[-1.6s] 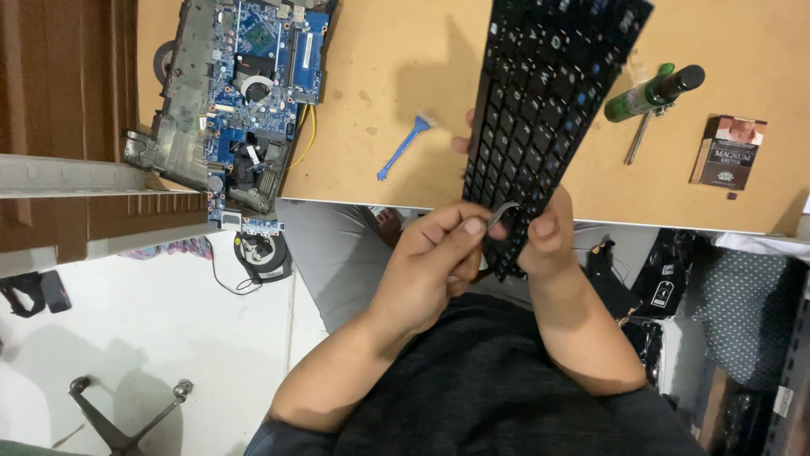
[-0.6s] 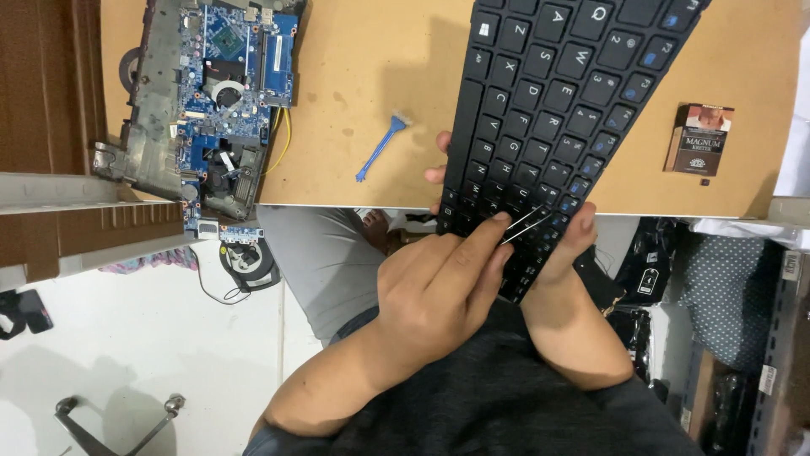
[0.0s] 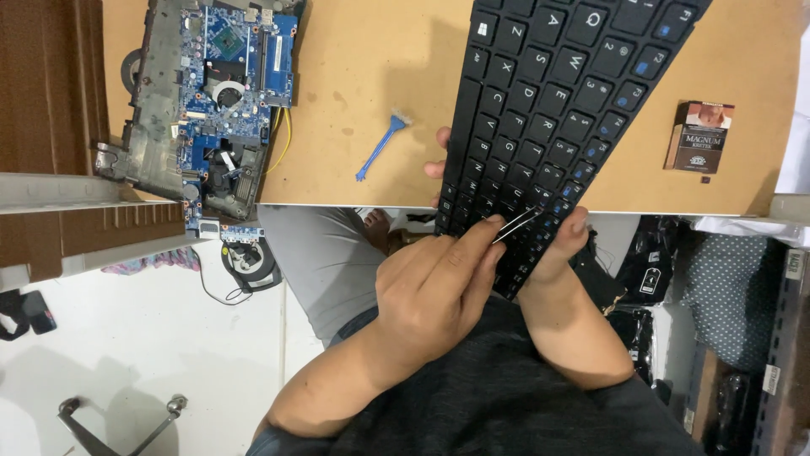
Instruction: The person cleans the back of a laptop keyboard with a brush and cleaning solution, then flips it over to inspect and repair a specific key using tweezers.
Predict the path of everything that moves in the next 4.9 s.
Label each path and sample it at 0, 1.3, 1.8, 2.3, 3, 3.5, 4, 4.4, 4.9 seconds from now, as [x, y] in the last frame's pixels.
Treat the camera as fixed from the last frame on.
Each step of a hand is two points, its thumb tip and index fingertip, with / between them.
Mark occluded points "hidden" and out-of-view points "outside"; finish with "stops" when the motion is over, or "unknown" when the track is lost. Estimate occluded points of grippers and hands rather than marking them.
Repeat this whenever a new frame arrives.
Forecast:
curved metal tweezers: [504, 232] [499, 214] [499, 213] [498, 218] [498, 214] [383, 194] [382, 211] [482, 236] [484, 218]
left hand: [495, 246]/[494, 220] [488, 229]/[491, 209] [484, 228]/[487, 209] [492, 232]/[487, 208] [486, 228]/[488, 212] [382, 206]/[377, 187] [387, 219]/[390, 198] [468, 245]/[479, 234] [475, 229]/[475, 217]
right hand: [582, 221]/[473, 131] [570, 209]/[478, 119] [570, 211]/[476, 121] [570, 210]/[481, 118] [569, 213]/[479, 118] [595, 186]/[494, 107] [589, 162]/[484, 94] [595, 157]/[491, 99] [598, 186]/[507, 102]

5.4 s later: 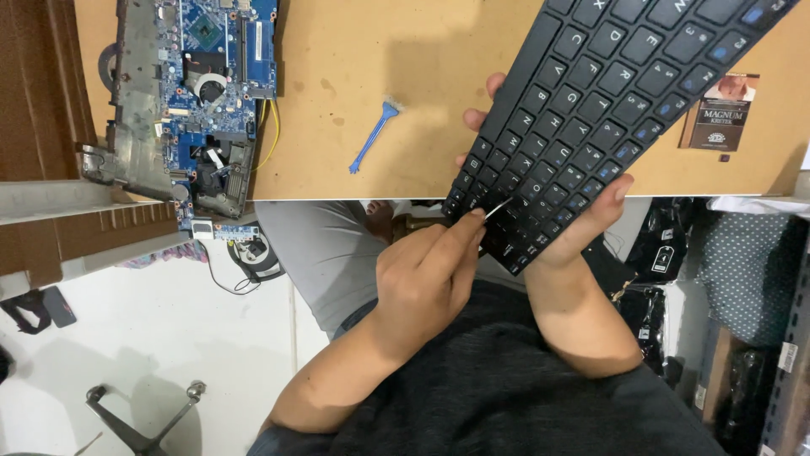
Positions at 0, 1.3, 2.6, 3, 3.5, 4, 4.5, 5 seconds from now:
black laptop keyboard: [589, 117] [518, 122] [509, 131] [545, 132] [559, 122] [620, 128] [640, 156] [642, 160]
curved metal tweezers: [489, 214] [483, 210] [476, 231] [483, 245] [472, 232] [491, 242] [487, 243] [496, 242]
left hand: [475, 230]/[479, 215] [469, 228]/[472, 193] [461, 248]/[470, 219] [470, 262]/[481, 233] [456, 249]/[468, 226] [473, 259]/[488, 232] [475, 260]/[486, 231] [481, 258]/[491, 229]
right hand: [623, 187]/[526, 81] [573, 147]/[483, 98] [570, 170]/[469, 105] [591, 190]/[497, 103] [621, 146]/[517, 73] [641, 216]/[569, 83] [633, 257]/[596, 96] [589, 283]/[570, 107]

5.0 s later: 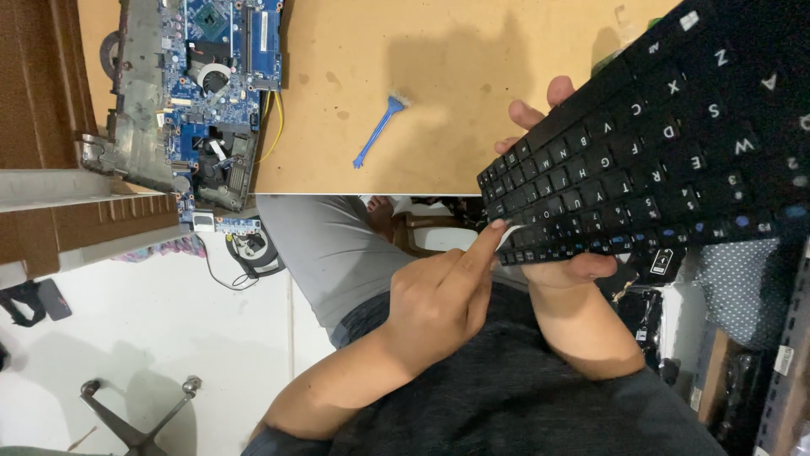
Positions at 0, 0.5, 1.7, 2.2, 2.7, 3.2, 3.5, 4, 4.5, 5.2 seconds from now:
black laptop keyboard: [652, 158] [650, 145] [552, 105] [520, 108] [539, 111] [499, 112] [488, 116] [482, 123] [477, 127] [498, 115]
curved metal tweezers: [501, 239] [494, 230] [474, 197] [471, 185] [455, 184] [485, 223] [455, 197] [459, 192] [438, 171] [380, 172]
small black keycap: hidden hidden [503, 175] [503, 175] [503, 175] [497, 186] [493, 193] [488, 195] [483, 189] [440, 180]
left hand: [485, 256]/[497, 226] [484, 252]/[498, 218] [466, 196]/[490, 193] [462, 196]/[474, 194] [464, 200]/[427, 218] [484, 200]/[494, 181] [478, 195]/[485, 186] [482, 196]/[479, 198] [473, 183]/[460, 199] [426, 177]/[426, 177]
right hand: [597, 281]/[578, 105] [626, 251]/[602, 84] [592, 138]/[514, 76] [569, 115]/[488, 84] [596, 116]/[501, 81] [552, 118]/[462, 111] [551, 123]/[453, 118] [548, 131]/[470, 123] [546, 132]/[442, 121] [559, 133]/[529, 153]

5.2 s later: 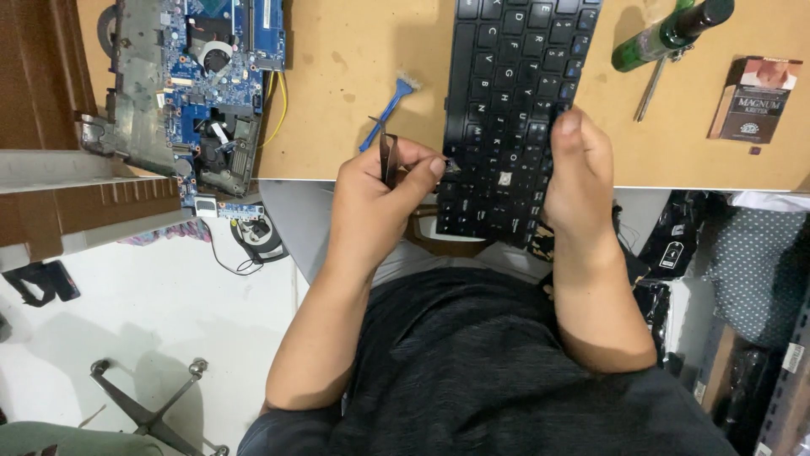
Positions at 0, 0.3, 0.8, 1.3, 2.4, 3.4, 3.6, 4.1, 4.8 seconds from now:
black laptop keyboard: [513, 99] [516, 86] [516, 79] stops
curved metal tweezers: [387, 157] [387, 157] [390, 154] [411, 187] [479, 228] [470, 214] [474, 218] [474, 226] [475, 225]
small black keycap: [451, 166] [445, 166] [450, 158] [477, 194] [508, 214] [500, 197] [504, 202] [508, 209] [502, 206]
left hand: [436, 164]/[436, 164] [432, 164]/[435, 172] [436, 157]/[436, 168] [464, 188]/[463, 187] [454, 225]/[471, 209] [455, 218]/[467, 199] [458, 223]/[471, 199] [459, 231]/[471, 210] [458, 228]/[470, 211]
right hand: [577, 118]/[544, 139] [547, 90]/[551, 122] [551, 107]/[541, 86] [478, 203]/[468, 177] [498, 232]/[493, 205] [490, 212]/[490, 184] [493, 219]/[497, 193] [496, 233]/[500, 202] [496, 225]/[495, 202]

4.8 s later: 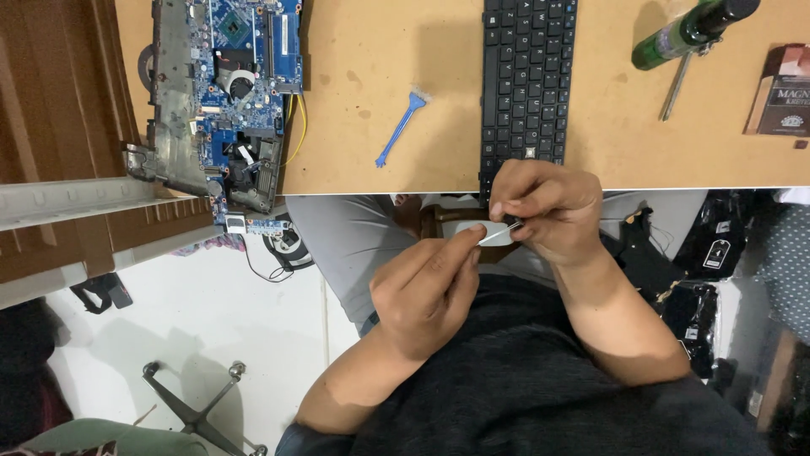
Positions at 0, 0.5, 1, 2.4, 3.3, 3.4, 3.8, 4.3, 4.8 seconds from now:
curved metal tweezers: [485, 239] [466, 211] [494, 186] [506, 164] [491, 153] [489, 153] [489, 152] [489, 147] [485, 146]
small black keycap: [511, 220] [538, 193] [577, 127] [561, 130] [530, 152] stops
left hand: [468, 243]/[479, 227] [453, 230]/[459, 205] [490, 193]/[491, 178] [499, 170]/[504, 157] [490, 160]/[490, 146] [489, 160]/[489, 145] [487, 161]/[487, 145] stops
right hand: [509, 238]/[507, 214] [532, 205]/[535, 178] [577, 129]/[580, 116] [563, 128]/[563, 113] [531, 151]/[529, 151] [532, 150]/[529, 151] [533, 151]/[530, 148] [544, 151]/[542, 139] [532, 153]/[535, 147]

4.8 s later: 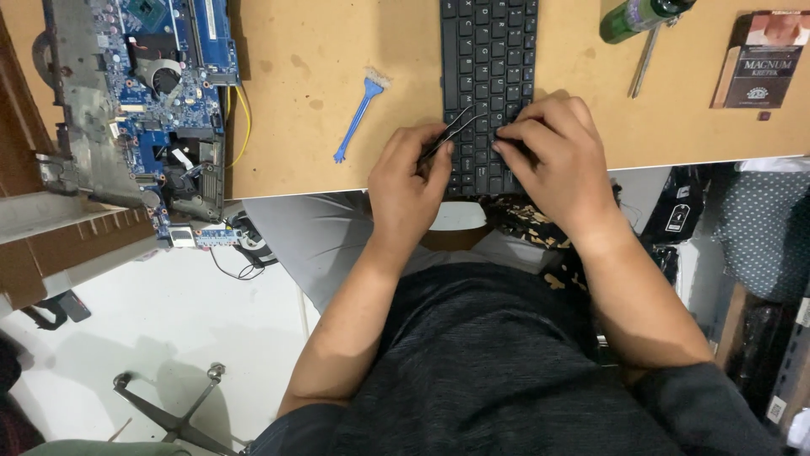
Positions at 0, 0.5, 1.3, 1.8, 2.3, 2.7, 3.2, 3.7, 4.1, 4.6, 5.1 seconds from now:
curved metal tweezers: [449, 132] [449, 133] [448, 127] [445, 130] [445, 129] [445, 122] [442, 124] [442, 124] [449, 119] [450, 122] [411, 110]
left hand: [449, 143]/[445, 127] [449, 142]/[445, 127] [446, 140]/[441, 124] [446, 138]/[442, 122] [448, 136]/[444, 121] [441, 134]/[435, 121] [440, 140]/[438, 131] [438, 138]/[437, 130] [445, 135]/[439, 124] [445, 136]/[443, 122] [418, 129]/[428, 130]
right hand: [500, 136]/[502, 130] [501, 136]/[493, 132] [496, 141]/[504, 124] [504, 133]/[498, 126] [504, 139]/[481, 139] [509, 144]/[508, 133] [495, 142]/[498, 135] [519, 156]/[494, 149] [514, 158]/[491, 143] [497, 182]/[480, 147] [495, 190]/[479, 133]

